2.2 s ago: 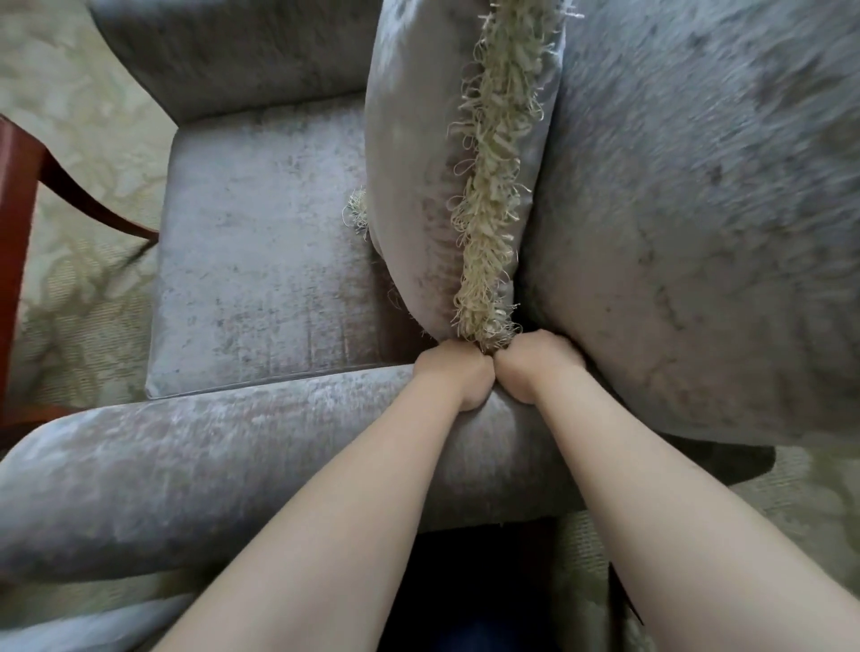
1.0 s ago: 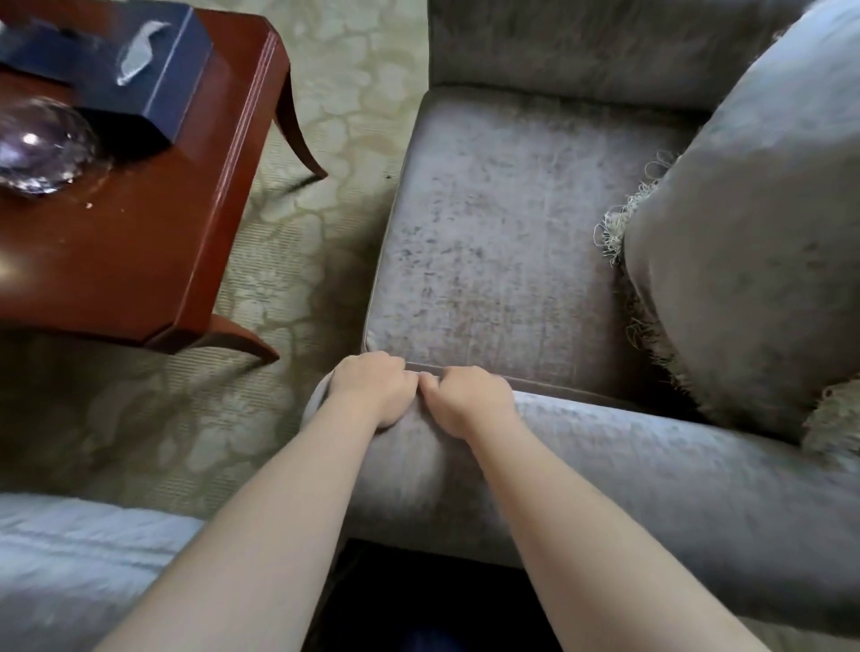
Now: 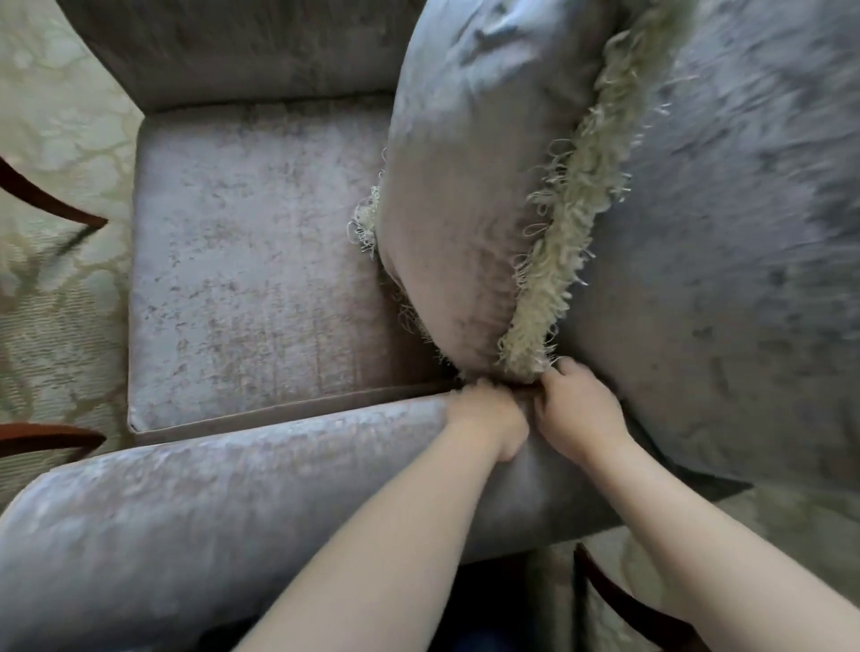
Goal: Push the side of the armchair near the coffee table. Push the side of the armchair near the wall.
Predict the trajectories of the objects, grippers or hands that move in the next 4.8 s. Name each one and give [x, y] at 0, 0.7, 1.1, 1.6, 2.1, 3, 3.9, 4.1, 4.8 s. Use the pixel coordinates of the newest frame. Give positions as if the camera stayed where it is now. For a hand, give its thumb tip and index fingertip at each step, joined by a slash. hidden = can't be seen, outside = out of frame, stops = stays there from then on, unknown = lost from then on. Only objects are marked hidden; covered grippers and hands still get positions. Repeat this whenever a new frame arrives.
grey velvet armchair: [363, 309] [351, 313] [352, 311] [353, 301] [380, 280] stops
left hand: [510, 408]/[497, 391] [518, 387]/[502, 393] [515, 402]/[501, 405] [514, 386]/[499, 397] [750, 111]/[728, 135] outside outside outside outside
right hand: [539, 388]/[544, 384] [529, 383]/[521, 381] [533, 394]/[529, 397] [544, 411]/[542, 400] [823, 95]/outside outside outside outside outside

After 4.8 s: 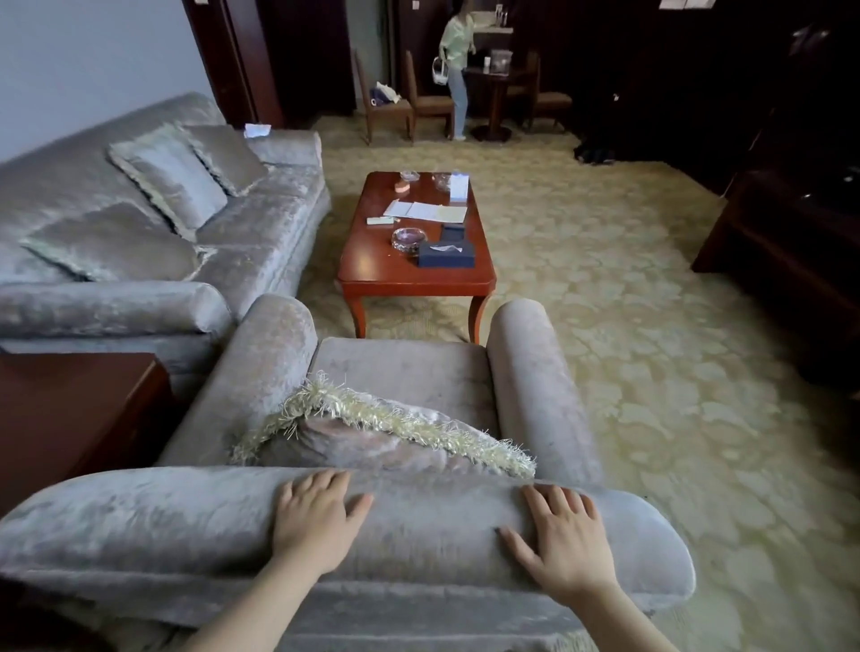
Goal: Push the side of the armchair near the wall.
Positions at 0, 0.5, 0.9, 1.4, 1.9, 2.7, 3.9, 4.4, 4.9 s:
grey velvet armchair: [390, 470] [390, 470] [390, 470] [390, 470] [390, 470] [390, 474] [386, 469] [425, 456] [425, 456]
left hand: [369, 487]/[348, 463] [380, 468]/[347, 457] [460, 491]/[396, 543] [446, 494]/[388, 547] [582, 551]/[583, 608] [663, 585]/[649, 571] [676, 573]/[667, 563] [657, 589]/outside [587, 586]/[534, 593]
right hand: [499, 527]/[523, 511] [519, 504]/[529, 479] [624, 475]/[593, 447] [515, 420]/[485, 406] [547, 528]/[504, 534] [644, 591]/[614, 600] [655, 577]/[629, 581] [575, 600]/[513, 593] [530, 582]/[468, 524]

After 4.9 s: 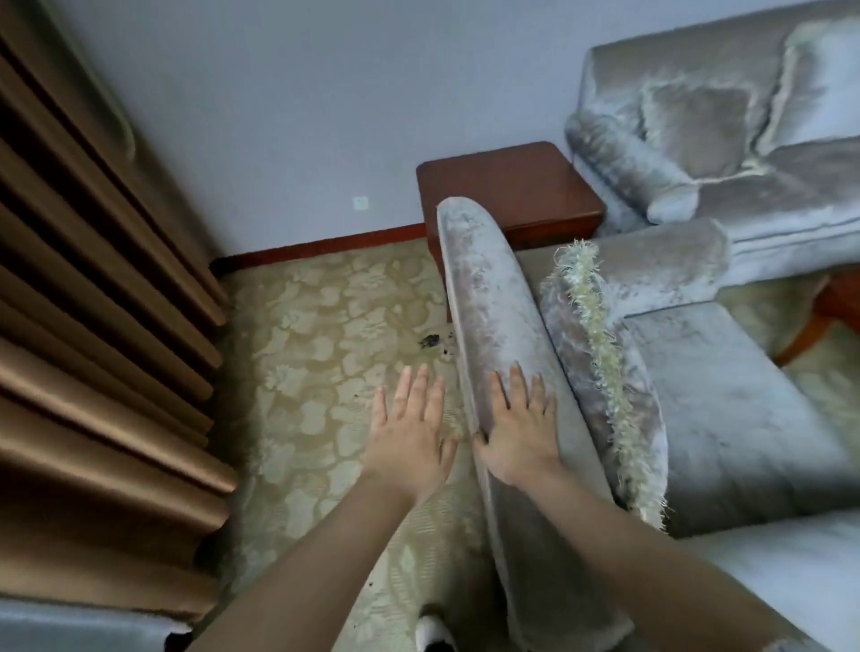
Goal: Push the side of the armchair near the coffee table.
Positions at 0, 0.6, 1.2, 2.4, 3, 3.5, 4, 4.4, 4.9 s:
grey velvet armchair: [632, 444] [632, 444] [632, 444] [581, 392] [600, 333] [587, 316] [599, 336] [601, 406] [601, 406]
left hand: [454, 426]/[436, 369] [455, 343]/[460, 317] [460, 258]/[483, 234] [476, 204]/[483, 213] [463, 197]/[463, 202] [463, 196]/[466, 201] [463, 193]/[467, 202] [484, 204]/[496, 199] [496, 293]/[523, 286]
right hand: [469, 426]/[496, 369] [476, 359]/[511, 339] [477, 303]/[515, 315] [441, 203]/[479, 204] [465, 209]/[456, 216] unknown

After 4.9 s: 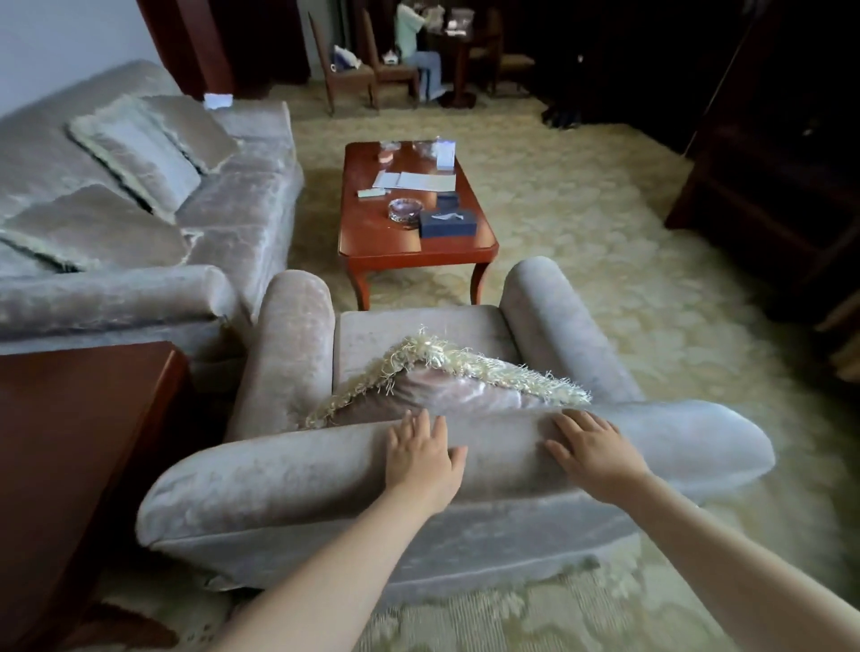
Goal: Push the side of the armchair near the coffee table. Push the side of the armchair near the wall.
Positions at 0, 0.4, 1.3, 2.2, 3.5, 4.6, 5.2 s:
grey velvet armchair: [443, 423] [443, 423] [443, 423] [443, 423] [418, 453] [455, 417] [455, 417]
left hand: [458, 442]/[436, 413] [509, 427]/[480, 422] [510, 421]/[460, 448] [664, 415]/[662, 484] [746, 457]/[738, 461] [729, 492]/[703, 511] [552, 427]/[505, 408]
right hand: [545, 441]/[552, 419] [621, 455]/[602, 407] [663, 425]/[612, 397] [665, 399]/[621, 404] [723, 467]/[695, 476] [634, 480]/[570, 419] [608, 448]/[561, 414]

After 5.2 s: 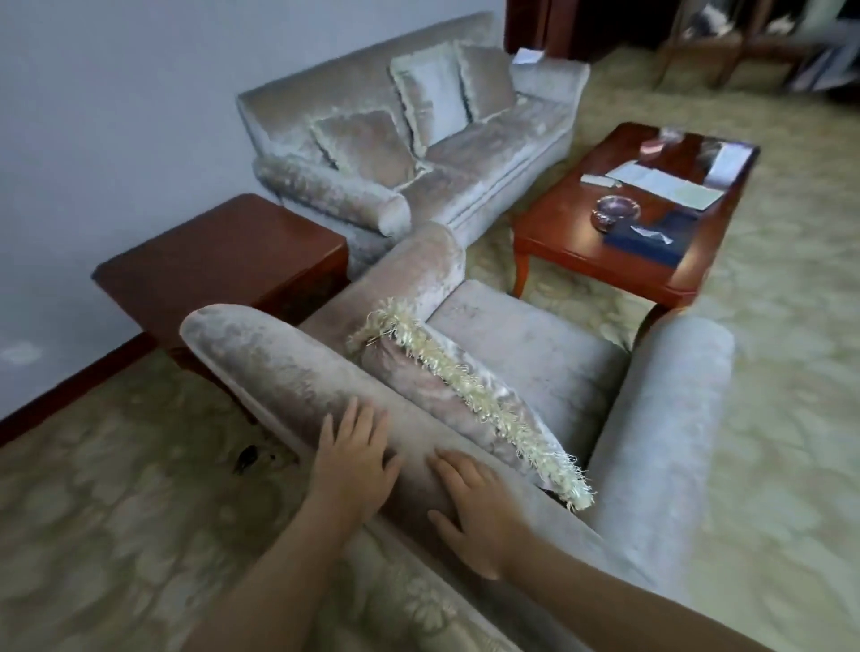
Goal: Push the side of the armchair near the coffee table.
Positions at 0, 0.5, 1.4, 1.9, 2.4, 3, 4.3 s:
grey velvet armchair: [484, 430] [484, 430] [484, 430] [448, 414] [405, 389] [377, 389] [447, 417]
left hand: [401, 450]/[385, 403] [318, 392]/[323, 354] [292, 368]/[315, 342] [240, 337]/[254, 322] [240, 332]/[254, 321] [379, 484]/[395, 446] [561, 635]/[557, 572]
right hand: [427, 512]/[428, 451] [395, 450]/[433, 443] [326, 415]/[364, 408] [233, 349]/[270, 347] [231, 340]/[265, 339] [414, 464]/[445, 484] [606, 620]/[617, 601]

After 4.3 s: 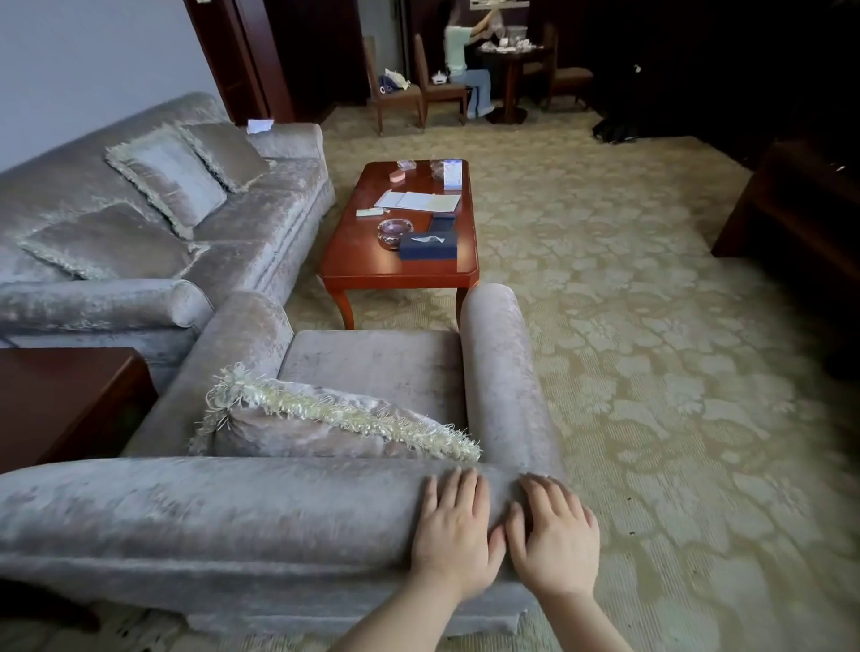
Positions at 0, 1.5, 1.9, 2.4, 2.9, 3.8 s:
left hand: [502, 546]/[478, 507] [455, 497]/[434, 454] [309, 507]/[292, 478] [304, 504]/[294, 475] [332, 476]/[267, 481] [356, 473]/[305, 488]
right hand: [520, 507]/[522, 493] [489, 503]/[506, 496] [344, 511]/[369, 490] [339, 503]/[361, 475] [423, 409]/[424, 389] [443, 277]/[437, 272]

